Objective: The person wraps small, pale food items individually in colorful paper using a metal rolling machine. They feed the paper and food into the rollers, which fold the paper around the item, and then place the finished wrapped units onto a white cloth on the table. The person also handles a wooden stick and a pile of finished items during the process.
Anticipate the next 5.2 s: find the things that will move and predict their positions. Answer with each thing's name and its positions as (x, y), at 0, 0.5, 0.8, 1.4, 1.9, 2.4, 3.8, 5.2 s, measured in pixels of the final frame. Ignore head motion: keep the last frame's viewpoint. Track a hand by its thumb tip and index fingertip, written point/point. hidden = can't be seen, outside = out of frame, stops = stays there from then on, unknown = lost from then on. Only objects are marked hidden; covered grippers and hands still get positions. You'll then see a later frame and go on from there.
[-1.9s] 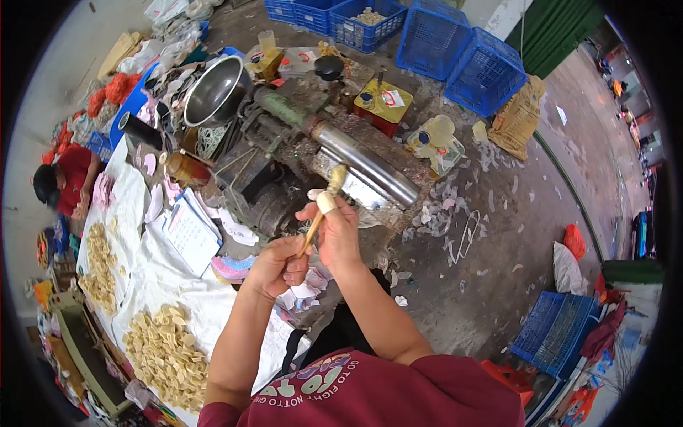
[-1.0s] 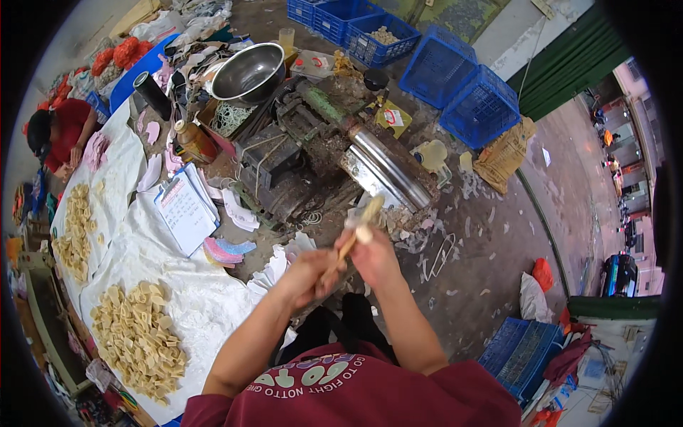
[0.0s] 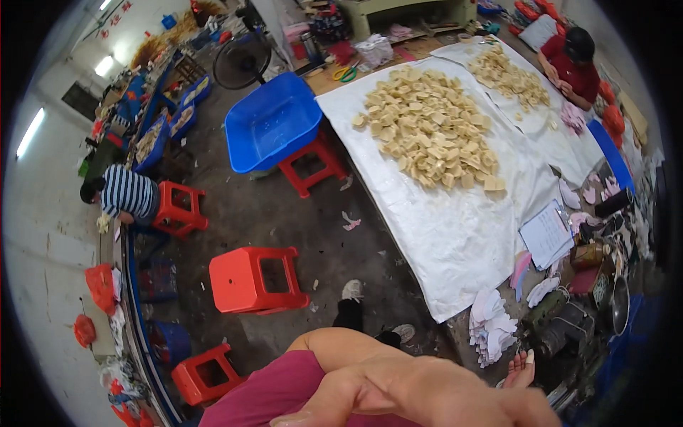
red plastic stool: (256, 280) (256, 280) (256, 280) (254, 275) (289, 244) (277, 239) stops
stack of pale pink and white curved strips: (492, 326) (492, 326) (492, 326) (492, 326) (492, 326) (492, 326) (491, 323) (496, 209)
left hand: outside/(561, 403) (220, 233)/(279, 198) (234, 188)/(260, 169) (271, 290)/(272, 285) (315, 231)/(314, 225) (438, 292)/(433, 301) (488, 303)/(478, 311) (481, 194)/(482, 198)
right hand: (534, 353)/(530, 350) (488, 271)/(488, 265) (389, 223)/(390, 221) (361, 280)/(362, 276) (378, 313)/(379, 310) (479, 391)/(478, 389) (492, 348)/(488, 352) (518, 240)/(515, 229)

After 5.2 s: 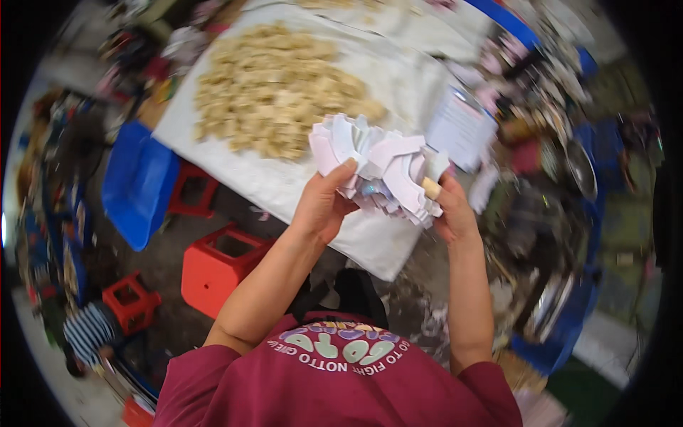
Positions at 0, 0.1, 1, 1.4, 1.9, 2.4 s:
stack of pale pink and white curved strips: (377, 169) (310, 145) (178, 106) (168, 113) (173, 109) (173, 109)
left hand: (350, 159)/(357, 154) (280, 144)/(292, 139) (176, 117)/(183, 121) (165, 137)/(174, 139) (217, 254)/(212, 251) (227, 253)/(228, 254)
right hand: (426, 182)/(418, 162) (358, 149)/(357, 130) (192, 75)/(196, 69) (187, 108)/(180, 104) (238, 115)/(238, 110) (274, 83)/(274, 78)

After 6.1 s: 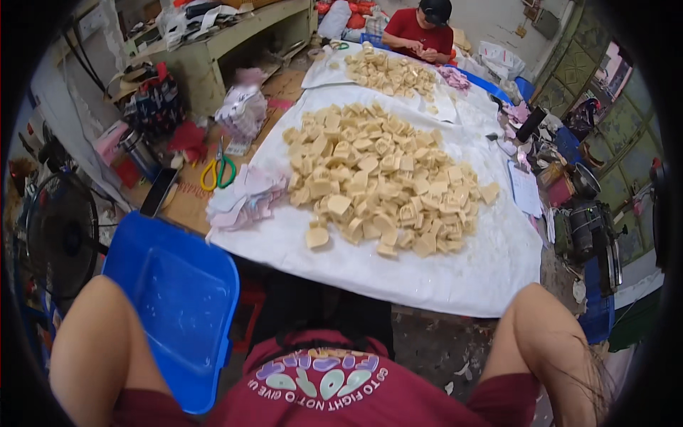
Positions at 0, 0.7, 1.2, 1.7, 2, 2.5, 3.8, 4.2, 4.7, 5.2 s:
single pale curved strip: hidden hidden hidden hidden hidden hidden (304, 216) (309, 178) (303, 138) (309, 167)
small beige heel-shaped block: (317, 237) (317, 237) (317, 237) (317, 237) hidden hidden (317, 239) (318, 210) (311, 169) (337, 186)

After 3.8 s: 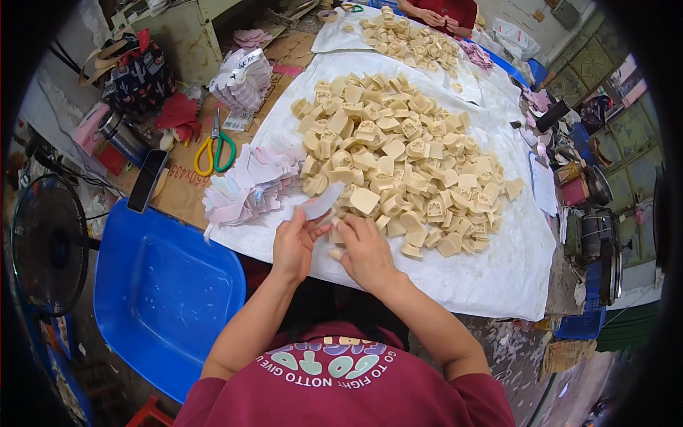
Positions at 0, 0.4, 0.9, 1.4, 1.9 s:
single pale curved strip: (321, 202) (334, 162) (323, 109) (333, 148) (346, 193)
small beige heel-shaped block: (338, 233) (345, 207) (331, 152) (374, 189) (362, 220)
left hand: (297, 205)/(318, 200) (321, 170)/(339, 161) (309, 111)/(336, 124) (324, 141)/(342, 136) (324, 189)/(347, 179)
right hand: (338, 250)/(339, 224) (348, 227)/(360, 195) (385, 181)/(407, 146) (374, 201)/(370, 177) (372, 229)/(380, 208)

